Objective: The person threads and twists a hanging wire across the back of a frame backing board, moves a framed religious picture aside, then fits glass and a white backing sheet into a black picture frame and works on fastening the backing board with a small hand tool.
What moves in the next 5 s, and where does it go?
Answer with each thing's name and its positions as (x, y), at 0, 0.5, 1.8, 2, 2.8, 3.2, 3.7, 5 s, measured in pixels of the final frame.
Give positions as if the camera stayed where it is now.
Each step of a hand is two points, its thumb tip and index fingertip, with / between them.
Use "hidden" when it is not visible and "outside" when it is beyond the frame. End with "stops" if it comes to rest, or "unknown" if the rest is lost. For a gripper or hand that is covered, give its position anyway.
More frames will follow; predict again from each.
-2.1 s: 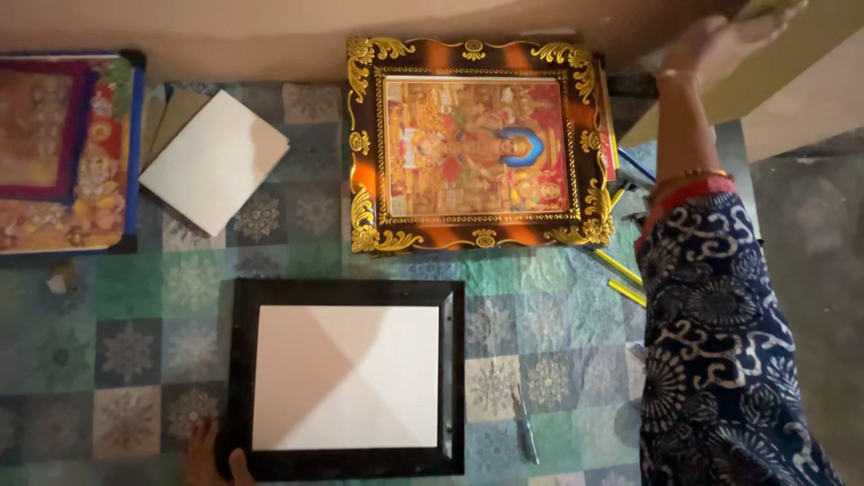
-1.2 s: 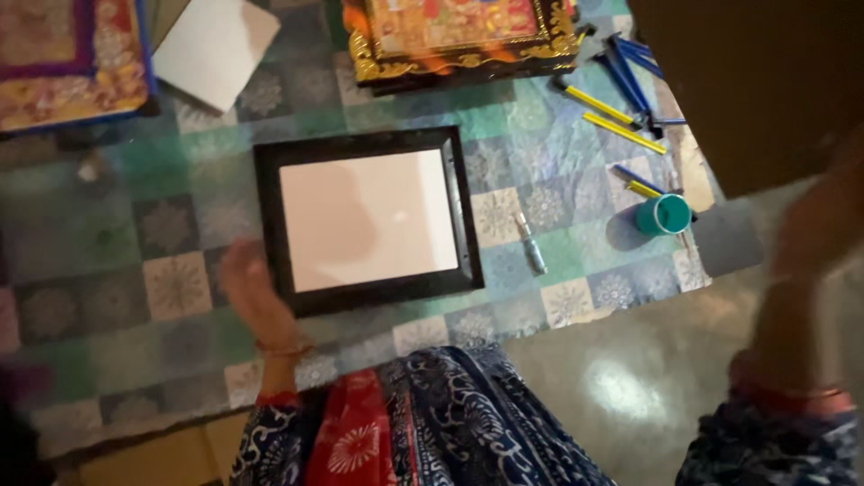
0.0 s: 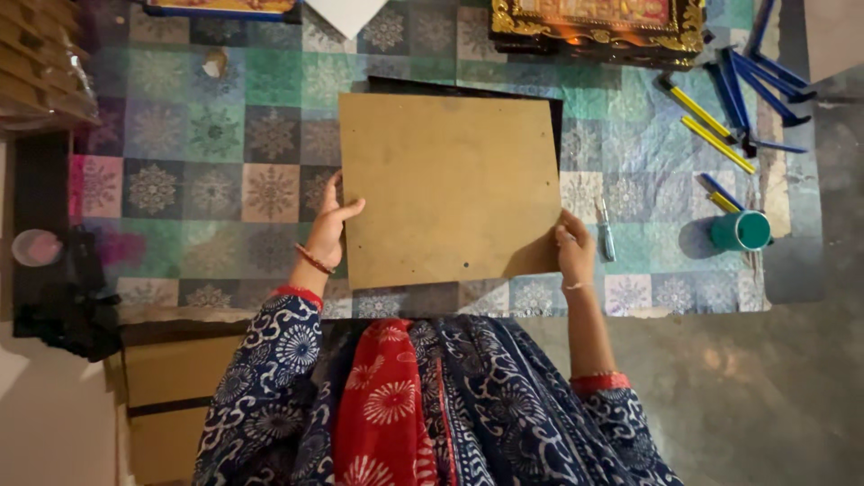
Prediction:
brown backing board: (450, 186) (459, 167) (466, 170) (465, 168) (460, 169) stops
small teal container: (740, 231) (740, 231) (740, 231) (740, 231) (740, 231) (740, 231) (740, 231) (592, 185)
left hand: (363, 202)/(350, 168) (381, 162)/(353, 127) (390, 184)/(356, 151) (386, 231)/(351, 187) (390, 260)/(348, 213) (394, 256)/(355, 212) (392, 266)/(342, 220) (383, 266)/(335, 229)
right hand: (557, 220)/(561, 200) (550, 219)/(557, 198) (532, 236)/(558, 212) (543, 252)/(567, 230) (533, 264)/(559, 233) (535, 258)/(557, 234) (692, 239)/(784, 236) (580, 210)/(596, 176)

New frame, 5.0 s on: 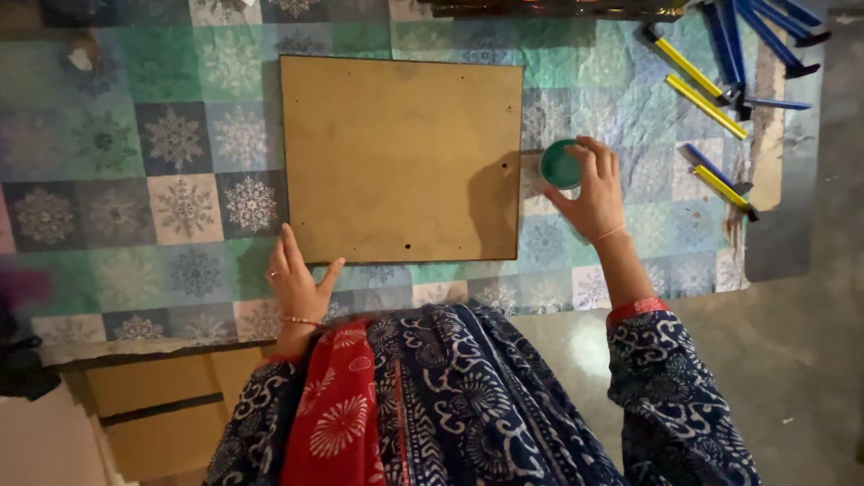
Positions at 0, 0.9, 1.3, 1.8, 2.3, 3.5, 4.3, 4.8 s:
small teal container: (563, 165) (561, 171) (561, 171) (545, 172) (538, 169) (547, 161) stops
left hand: (342, 261)/(283, 227) (342, 257)/(288, 227) (338, 255)/(288, 225) (336, 254)/(288, 225) (335, 252)/(290, 224) (348, 247)/(306, 217) (371, 221)/(332, 185) (484, 135)/(472, 82)
right hand: (552, 188)/(569, 151) (561, 174)/(563, 166) (570, 180)/(569, 173) (550, 174)/(552, 168) (545, 168)/(549, 164) (543, 96)/(522, 81) (541, 101)/(519, 82) (527, 115)/(500, 90)

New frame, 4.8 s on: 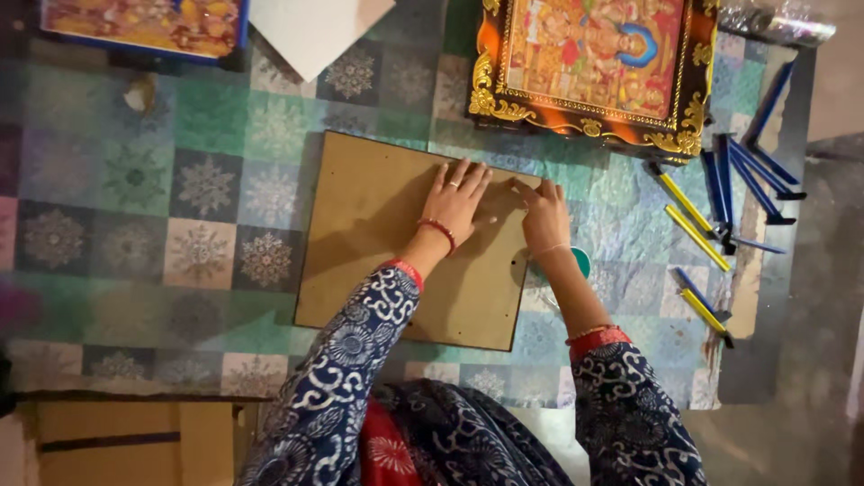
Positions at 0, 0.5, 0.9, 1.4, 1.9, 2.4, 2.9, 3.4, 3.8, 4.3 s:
left hand: (492, 217)/(489, 169) (494, 228)/(500, 182) (498, 230)/(506, 185) (499, 230)/(506, 185) (500, 230)/(506, 184) (500, 229)/(507, 185) (501, 229)/(508, 184) (500, 230)/(508, 184) (496, 225)/(500, 183) (554, 266)/(561, 241)
right hand: (534, 206)/(513, 180) (534, 211)/(532, 200) (533, 216)/(534, 210) (530, 215)/(542, 207) (532, 215)/(542, 205) (532, 211)/(538, 207) (536, 213)/(540, 209) (535, 226)/(532, 221) (594, 261)/(598, 248) (548, 269)/(552, 265)

